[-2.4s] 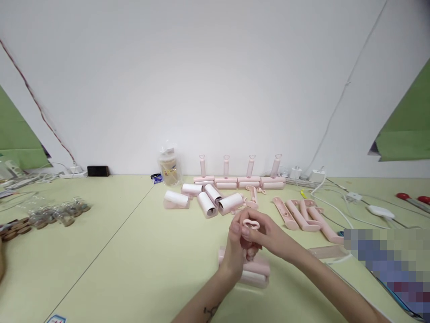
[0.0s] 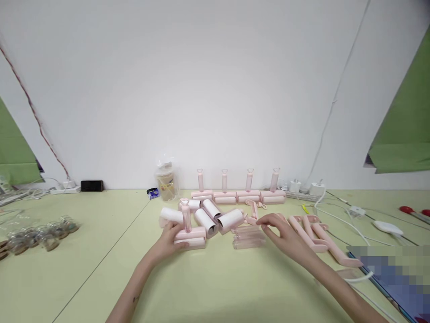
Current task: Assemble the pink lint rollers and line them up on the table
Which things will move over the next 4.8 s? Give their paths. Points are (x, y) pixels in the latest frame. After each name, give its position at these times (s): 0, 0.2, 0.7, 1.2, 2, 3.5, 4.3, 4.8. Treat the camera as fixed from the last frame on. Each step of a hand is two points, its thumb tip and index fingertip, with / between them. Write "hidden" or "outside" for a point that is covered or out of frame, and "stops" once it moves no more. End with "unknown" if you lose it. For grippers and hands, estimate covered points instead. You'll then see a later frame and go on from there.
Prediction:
pink lint roller: (189, 233) (189, 233) (175, 233) (196, 232) (203, 229) stops
white adhesive roll: (205, 223) (205, 223) (203, 227) (235, 293) (240, 287) (263, 262) stops
translucent roller cover: (204, 227) (204, 227) (201, 231) (231, 298) (224, 289) (226, 292) (228, 271) (232, 281)
left hand: (186, 242)/(189, 230) (185, 240)/(188, 228) (172, 240)/(174, 230) (190, 241)/(193, 228) (231, 321)/(230, 277) (216, 259)/(218, 275) (216, 290)/(216, 251) (219, 301)/(217, 250)
right hand: (263, 227)/(257, 228) (249, 232)/(243, 232) (212, 239)/(210, 239) (257, 309)/(269, 317) (243, 306)/(232, 288) (232, 282)/(231, 300) (270, 260)/(264, 255) (266, 262)/(260, 255)

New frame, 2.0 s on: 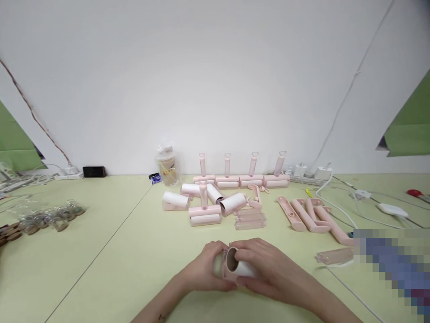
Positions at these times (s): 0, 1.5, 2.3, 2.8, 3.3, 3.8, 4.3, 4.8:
white adhesive roll: (242, 264) (265, 242) (265, 242) (264, 241) (263, 239) (253, 218) (269, 260) (266, 266)
translucent roller cover: (227, 266) (229, 270) (231, 250) (235, 260) (226, 257) stops
round pink end cap: hidden hidden (268, 229) (267, 231) (266, 231) (271, 252) (278, 281) (274, 294)
left hand: (233, 291)/(231, 255) (218, 239)/(220, 253) (218, 266)/(218, 232) (221, 275)/(219, 231) (276, 258)/(265, 214) (256, 225)/(250, 209) (273, 275)/(287, 261) (273, 292)/(287, 271)
right hand: (244, 280)/(234, 265) (234, 259)/(233, 275) (272, 240)/(266, 236) (268, 242)/(262, 235) (271, 241)/(264, 225) (277, 225)/(273, 221) (271, 228)/(250, 230) (270, 238)/(253, 230)

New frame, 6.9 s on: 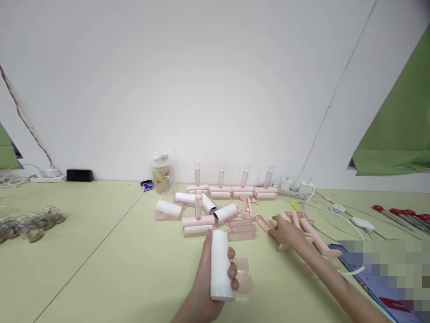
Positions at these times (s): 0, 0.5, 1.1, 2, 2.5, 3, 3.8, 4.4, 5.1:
white adhesive roll: (221, 265) (224, 252) (237, 263) (241, 283) (238, 321) outside (249, 322) (250, 264) (234, 283)
translucent roller cover: (241, 275) (241, 275) (241, 275) (241, 275) (241, 275) (241, 275) (241, 275) (229, 275) (232, 294)
round pink end cap: (222, 299) (230, 279) (244, 295) hidden hidden hidden hidden hidden hidden
round pink end cap: hidden hidden hidden hidden hidden hidden (262, 311) (232, 237) hidden
pink roller frame: (269, 230) (275, 267) (260, 280) (254, 298) outside outside (264, 318) (255, 245) (239, 272)
left hand: (212, 233)/(228, 249) (209, 222)/(227, 238) (218, 232)/(240, 253) (273, 299)/(252, 251) outside/(250, 322) outside outside/(267, 310) (232, 305)/(215, 235) (226, 311)/(219, 271)
right hand: (267, 224)/(271, 225) (264, 231)/(252, 232) (262, 246)/(254, 234) (260, 265)/(250, 255) outside outside outside/(264, 313) (256, 254)/(251, 240) (242, 279)/(231, 264)

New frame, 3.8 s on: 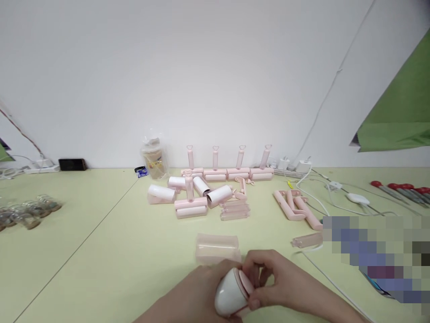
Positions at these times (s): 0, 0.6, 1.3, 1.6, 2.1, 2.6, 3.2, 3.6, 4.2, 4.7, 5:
white adhesive roll: (232, 293) (237, 242) (221, 259) (221, 263) (225, 266) (225, 267) (225, 267) (226, 267) (231, 273) stops
translucent roller cover: (218, 249) (216, 252) (222, 269) (223, 271) (225, 271) (226, 273) (225, 272) (226, 272) (232, 279) stops
round pink end cap: (246, 283) (220, 217) hidden hidden hidden hidden hidden hidden hidden hidden hidden
pink roller frame: (247, 289) (242, 224) (227, 249) (224, 251) (226, 253) (226, 253) (226, 254) (226, 253) (229, 260) stops
translucent pink handle: hidden hidden hidden hidden (235, 216) (235, 216) (234, 216) (241, 216) (238, 237) (238, 239) (237, 245)
pink loop cap: hidden hidden hidden hidden hidden (237, 191) (249, 212) (255, 219) (251, 244) (250, 246) (249, 248)
translucent pink handle: hidden hidden hidden hidden (233, 211) (233, 211) (233, 211) (234, 213) (223, 230) stops
left hand: (240, 317)/(250, 282) (218, 279)/(204, 215) (214, 282)/(210, 248) (212, 283)/(211, 245) (210, 282)/(210, 241) (210, 283)/(211, 245) (211, 282)/(211, 244) (217, 274)/(215, 240) (224, 281)/(221, 248) stops
right hand: (250, 306)/(248, 285) (243, 232)/(239, 219) (229, 255)/(219, 242) (225, 258)/(218, 249) (246, 197)/(241, 198) (230, 189)/(230, 185) (243, 216)/(240, 208) (250, 224)/(251, 223) (238, 248)/(238, 251) (238, 250)/(235, 253) (239, 256)/(235, 258)

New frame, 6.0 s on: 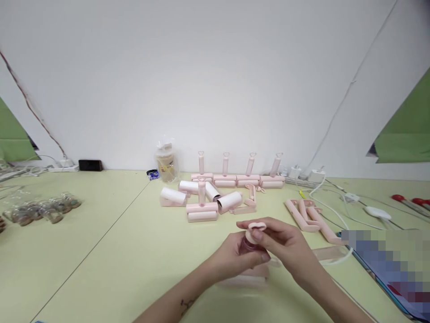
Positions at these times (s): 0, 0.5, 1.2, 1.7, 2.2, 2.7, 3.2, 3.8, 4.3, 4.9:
white adhesive roll: (245, 279) (247, 279) (250, 282) (247, 283) (201, 262) (200, 231) (201, 222) stops
translucent roller cover: (245, 284) (244, 283) (251, 287) (247, 294) (202, 268) (200, 236) (201, 227) (201, 222) stops
pink roller frame: (254, 270) (251, 271) (253, 272) (250, 275) (202, 251) (201, 223) (201, 214) stops
translucent pink handle: (249, 246) (246, 255) (251, 249) (248, 255) (198, 237) (198, 209) (200, 201) stops
pink loop cap: (256, 230) (251, 234) (252, 233) (251, 236) (198, 221) (197, 192) (200, 190) (199, 183) stops
white adhesive roll: (230, 202) (230, 202) (230, 202) (230, 202) (230, 202) (228, 203) (238, 213) (230, 269) (231, 262) (261, 226)
translucent roller cover: (230, 207) (230, 207) (230, 207) (230, 207) (230, 207) (229, 208) (237, 220) (231, 277) (230, 269) (218, 253)
left hand: (274, 255)/(261, 255) (247, 238)/(256, 256) (262, 234)/(252, 246) (257, 237)/(259, 261) (189, 267)/(202, 252) (189, 236)/(198, 217) (193, 224)/(200, 206) (221, 292)/(224, 255) (235, 274)/(229, 237) (216, 235)/(213, 224)
right hand: (251, 231)/(244, 230) (246, 238)/(241, 240) (247, 238)/(240, 233) (243, 247)/(232, 233) (276, 209)/(268, 210) (227, 199)/(224, 194) (237, 218)/(235, 203) (252, 237)/(246, 236) (243, 283)/(235, 252) (262, 226)/(265, 209)

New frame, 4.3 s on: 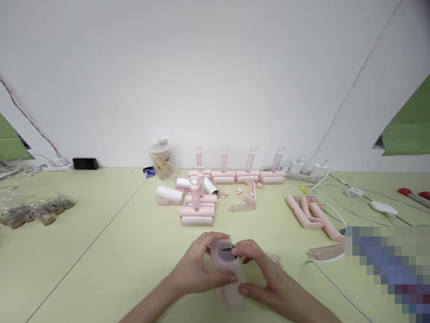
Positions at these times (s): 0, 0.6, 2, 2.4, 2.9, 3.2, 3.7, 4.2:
white adhesive roll: (228, 266) (261, 226) (263, 226) (263, 226) (262, 228) (262, 228) (260, 226) (248, 270)
translucent roller cover: (227, 274) (215, 256) (222, 241) (236, 276) (239, 280) (238, 280) (241, 283) (230, 283)
round pink end cap: hidden hidden (282, 219) (270, 214) (267, 216) (266, 217) (264, 215) hidden
round pink end cap: hidden hidden (301, 249) (290, 234) hidden hidden hidden hidden
left hand: (233, 279)/(227, 238) (212, 237)/(210, 225) (207, 241)/(202, 227) (212, 297)/(217, 264) (220, 300)/(226, 270) (219, 298)/(226, 269) (224, 320)/(232, 263) (249, 242)/(248, 224)
right hand: (241, 288)/(232, 256) (262, 226)/(265, 207) (278, 215)/(275, 207) (267, 206)/(265, 208) (263, 221)/(260, 210) (265, 227)/(258, 213) (262, 224)/(259, 210) (252, 232)/(250, 238)

